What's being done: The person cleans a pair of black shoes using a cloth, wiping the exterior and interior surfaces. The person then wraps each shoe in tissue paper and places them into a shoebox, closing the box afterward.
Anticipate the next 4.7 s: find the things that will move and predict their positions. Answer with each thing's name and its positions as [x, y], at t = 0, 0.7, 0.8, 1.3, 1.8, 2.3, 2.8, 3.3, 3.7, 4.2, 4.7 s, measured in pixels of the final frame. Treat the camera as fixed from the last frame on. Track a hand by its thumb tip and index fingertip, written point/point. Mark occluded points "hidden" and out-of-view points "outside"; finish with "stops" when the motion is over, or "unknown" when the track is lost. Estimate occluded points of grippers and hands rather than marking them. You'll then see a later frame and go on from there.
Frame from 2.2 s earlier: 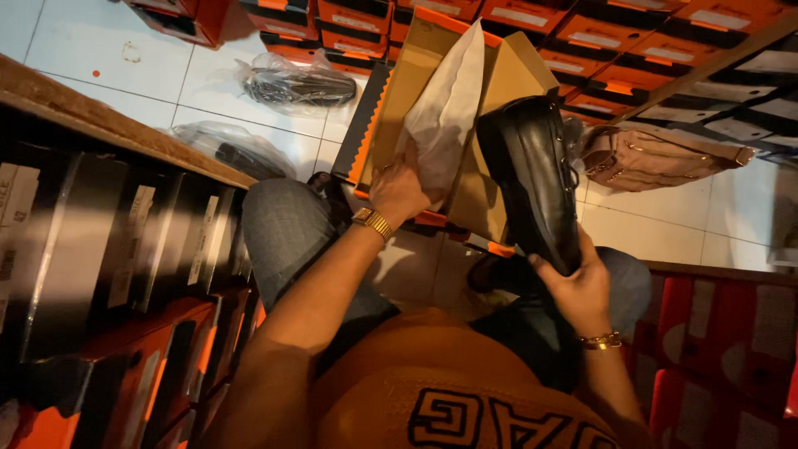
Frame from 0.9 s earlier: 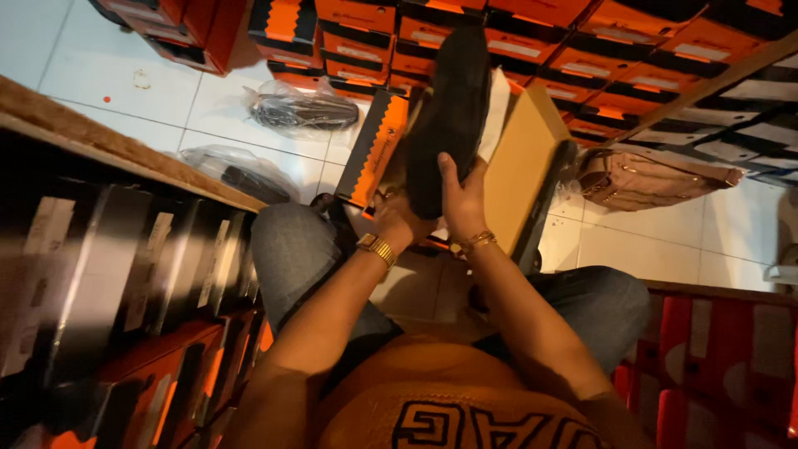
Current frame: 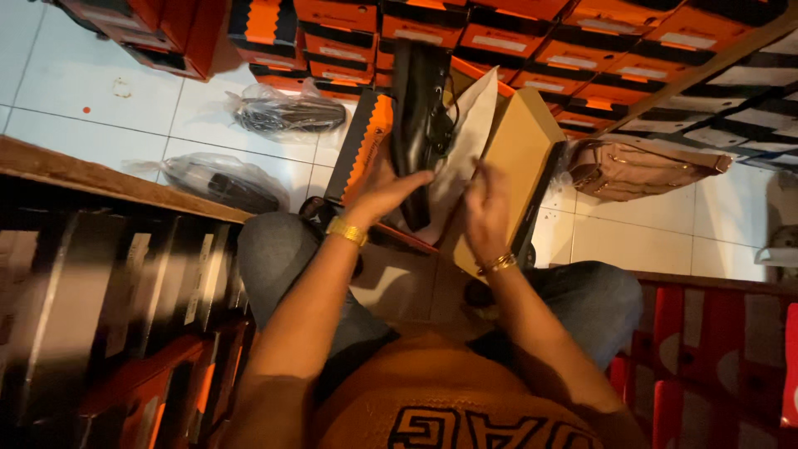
black leather shoe: [420, 125] [419, 81] [435, 92] [429, 102] [423, 130] [433, 112] [419, 140] stops
shoe wrapped in white tissue: [469, 137] [468, 137] [475, 137] [464, 146] [462, 151] [465, 143] [459, 163] [455, 163] [458, 153] [457, 155] [453, 159]
orange and black shoebox: [480, 168] [480, 168] [480, 168] [480, 168] [480, 168] [480, 168] [480, 168] [480, 168] [463, 160] [464, 164] [460, 168]
left hand: [438, 176]/[408, 142] [432, 163]/[388, 95] [438, 172]/[404, 101] [432, 169]/[400, 108] [418, 202]/[393, 151] [442, 164]/[422, 123] [458, 256]/[440, 247] [433, 270]/[430, 264] [448, 265]/[434, 260] [446, 271]/[439, 259] [439, 267]/[437, 260]
right hand: [466, 194]/[475, 164] [423, 195]/[477, 148] [425, 197]/[479, 149] [430, 206]/[479, 155] [428, 210]/[479, 161] [422, 219]/[474, 162] [460, 138]/[467, 101] [441, 106]/[462, 84] [508, 95]/[525, 73] [463, 130]/[471, 99] [440, 128]/[456, 91]

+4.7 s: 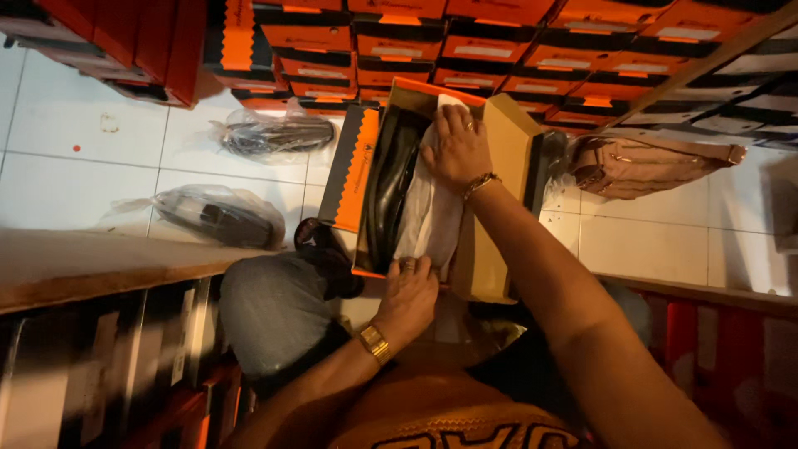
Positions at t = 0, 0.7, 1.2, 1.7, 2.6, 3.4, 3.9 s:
orange and black shoebox: [446, 193] [447, 189] [428, 188] [437, 173] [432, 181] [200, 115] [86, 16]
left hand: [431, 300]/[429, 292] [384, 218]/[366, 201] [366, 216]/[374, 215] [414, 163]/[393, 176] [415, 253]/[386, 237] [190, 256]/[220, 219] [122, 93]/[145, 117]
right hand: [422, 154]/[435, 115] [536, 213]/[542, 221] [505, 237]/[497, 198] [467, 222]/[488, 192] [451, 230]/[452, 227] [328, 241]/[359, 148] [403, 225]/[416, 189]

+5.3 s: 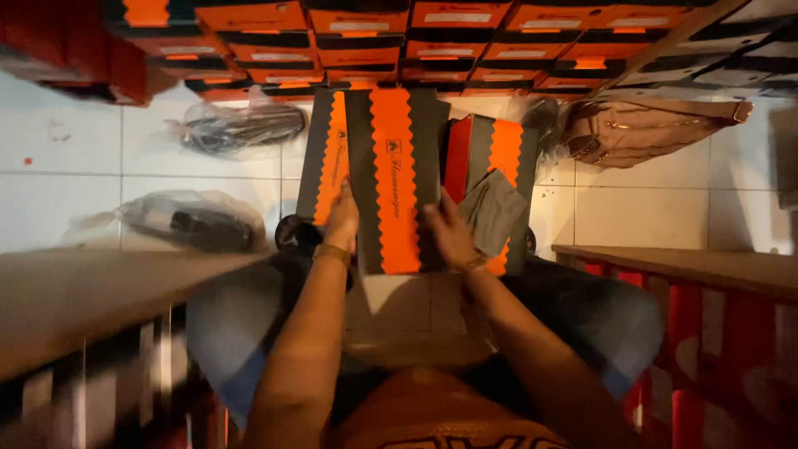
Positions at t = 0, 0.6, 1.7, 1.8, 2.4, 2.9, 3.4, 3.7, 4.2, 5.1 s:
orange and black shoebox: [394, 178] [424, 184] [427, 200] stops
black leather shoe: hidden [402, 186] [402, 186] [402, 186] [402, 186] [402, 186] [407, 178] [397, 160] [386, 235] [350, 238]
grey cleaning cloth: [493, 212] [493, 212] [493, 212] [493, 212] [493, 212] [493, 212] [493, 212] [493, 212] [493, 212] [514, 198]
left hand: [346, 178]/[346, 192] [495, 289]/[495, 245] [481, 342]/[471, 270] [459, 320]/[461, 259] [466, 317]/[464, 317] [454, 270]/[437, 229] [419, 168]/[390, 147] [419, 156]/[392, 157] [417, 302]/[362, 301] [395, 256]/[371, 247]
right hand: [431, 206]/[443, 199] [489, 212]/[529, 174] [448, 316]/[447, 317] [447, 306]/[445, 315] [528, 287]/[441, 265] [505, 263]/[458, 250] [476, 265]/[448, 255] [475, 260]/[453, 250] [470, 274]/[470, 238] [501, 237]/[510, 189]

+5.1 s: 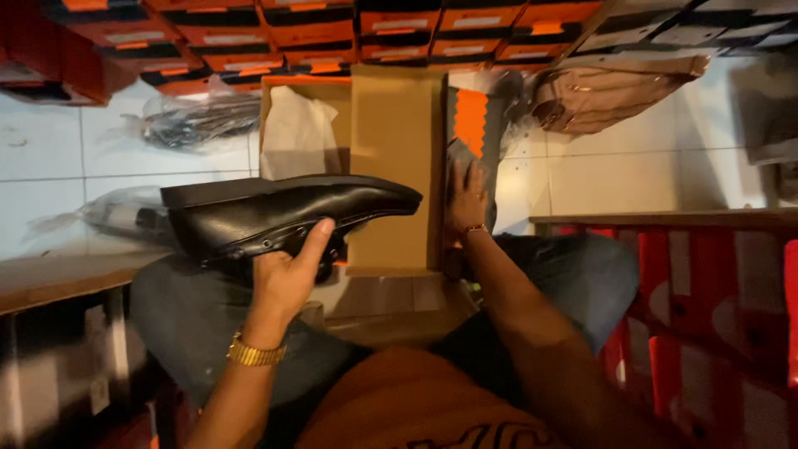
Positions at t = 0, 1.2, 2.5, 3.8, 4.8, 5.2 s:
black leather shoe: [287, 218] [296, 200] [368, 209] [300, 116] [330, 143] [376, 221]
grey cleaning cloth: [464, 168] [288, 218] [396, 179] [278, 75] [355, 234] [357, 78]
left hand: [333, 229]/[312, 226] [373, 271]/[374, 263] [393, 272]/[355, 222] [256, 136]/[282, 120] [320, 202]/[343, 192] [360, 276]/[370, 227]
right hand: [456, 207]/[456, 157] [326, 277]/[298, 249] [387, 200]/[423, 182] [330, 186]/[289, 119] [406, 302]/[391, 234] [389, 117]/[372, 67]

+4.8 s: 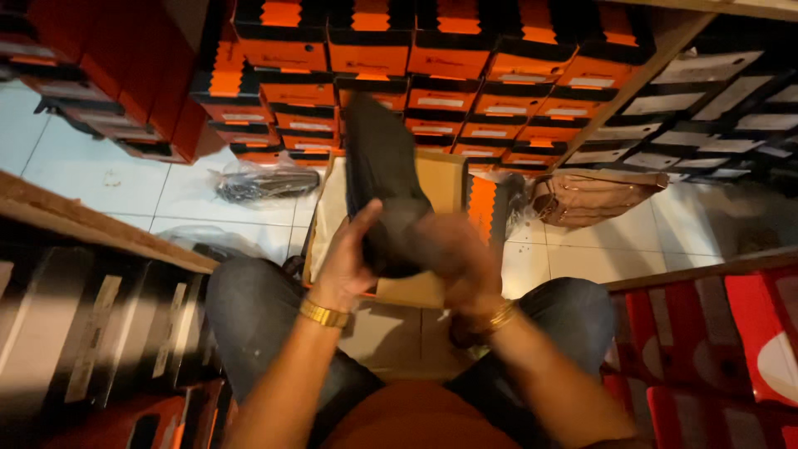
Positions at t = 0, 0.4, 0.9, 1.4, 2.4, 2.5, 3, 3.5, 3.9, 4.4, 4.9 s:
black leather shoe: [387, 185] [416, 242] [418, 251] [347, 188] [438, 205] [440, 215] [423, 280] stops
white tissue shoe bag: [329, 212] [329, 212] [329, 212] [329, 212] [329, 212] [329, 212] [352, 200] [351, 209] [356, 213] [380, 202] [370, 236]
grey cleaning cloth: [409, 231] [429, 126] [428, 128] [398, 251] [476, 249] [478, 240] [480, 248] [479, 243] [481, 244] [474, 253] [468, 261]
left hand: [382, 213]/[397, 212] [408, 263]/[417, 232] [415, 279]/[425, 250] [360, 204]/[354, 194] [457, 264]/[440, 257] [466, 268]/[451, 258] [356, 244]/[322, 220] [364, 259]/[324, 233] [355, 220]/[329, 212] [398, 209]/[384, 179] [400, 200]/[376, 168]
right hand: [445, 273]/[438, 224] [447, 148]/[440, 120] [442, 149]/[444, 126] [420, 278]/[407, 248] [485, 229]/[479, 223] [467, 229]/[471, 226] [453, 238]/[464, 236] [455, 242]/[471, 236] [461, 242]/[475, 235] [444, 267]/[468, 229] [477, 266]/[474, 255]

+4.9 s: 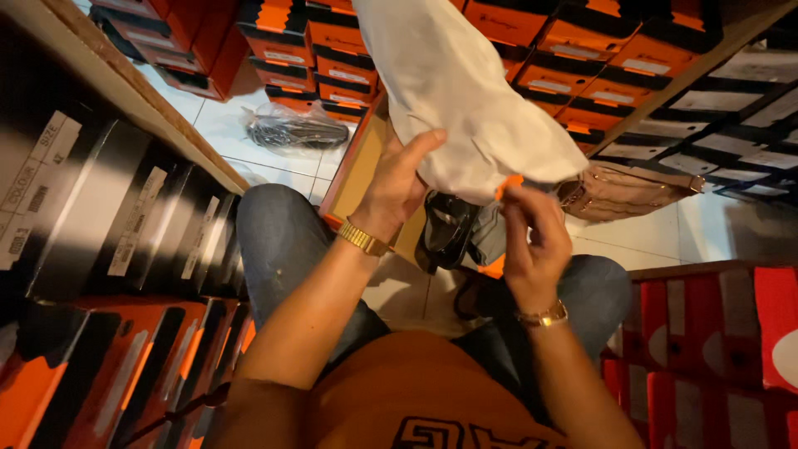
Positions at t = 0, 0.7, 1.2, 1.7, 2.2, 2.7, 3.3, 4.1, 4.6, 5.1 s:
black leather shoe: hidden [479, 248] [489, 245] [497, 232] [532, 143] [538, 143] [419, 127] [449, 147] [448, 200] [454, 161]
white tissue shoe bag: [461, 100] [464, 124] [438, 171] [483, 123] [456, 87] [430, 52] stops
grey cleaning cloth: [487, 233] [487, 233] [487, 233] [487, 233] [487, 233] [487, 233] [500, 225] [463, 181] [487, 62] [497, 60]
left hand: [449, 139]/[426, 110] [468, 195]/[414, 136] [349, 93]/[357, 115] [408, 55]/[404, 57] unknown
right hand: [515, 214]/[514, 202] [493, 240]/[496, 230] [491, 231]/[488, 220] [520, 214]/[513, 208] [562, 205]/[554, 205] [541, 205]/[545, 206] [509, 213]/[538, 193] [489, 217]/[486, 193] [497, 106]/[503, 70] [497, 117]/[501, 74]

